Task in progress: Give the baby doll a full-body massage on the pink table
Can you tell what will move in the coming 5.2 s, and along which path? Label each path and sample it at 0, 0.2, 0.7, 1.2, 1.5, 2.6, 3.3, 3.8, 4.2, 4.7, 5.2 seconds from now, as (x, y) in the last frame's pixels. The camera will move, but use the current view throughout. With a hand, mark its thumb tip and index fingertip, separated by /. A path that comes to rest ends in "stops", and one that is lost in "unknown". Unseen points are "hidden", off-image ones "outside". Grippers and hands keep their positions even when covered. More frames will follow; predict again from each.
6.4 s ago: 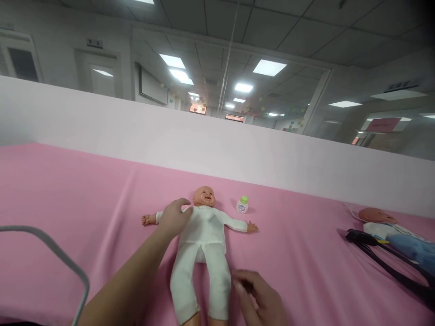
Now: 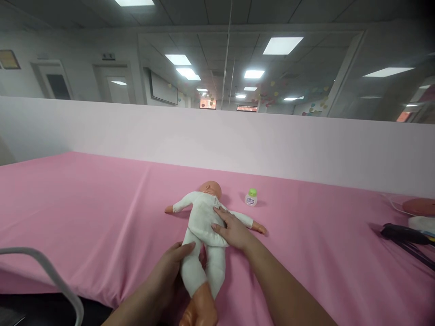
left hand: (194, 242)/(199, 244) (186, 244)/(195, 252) (188, 267)/(190, 242) (195, 248)/(205, 229) (194, 243)/(203, 228) (196, 234)/(207, 221) (198, 223)/(207, 217) (202, 226)/(209, 216) (205, 216)/(208, 214) (207, 208)/(210, 200) (207, 206)/(211, 199)

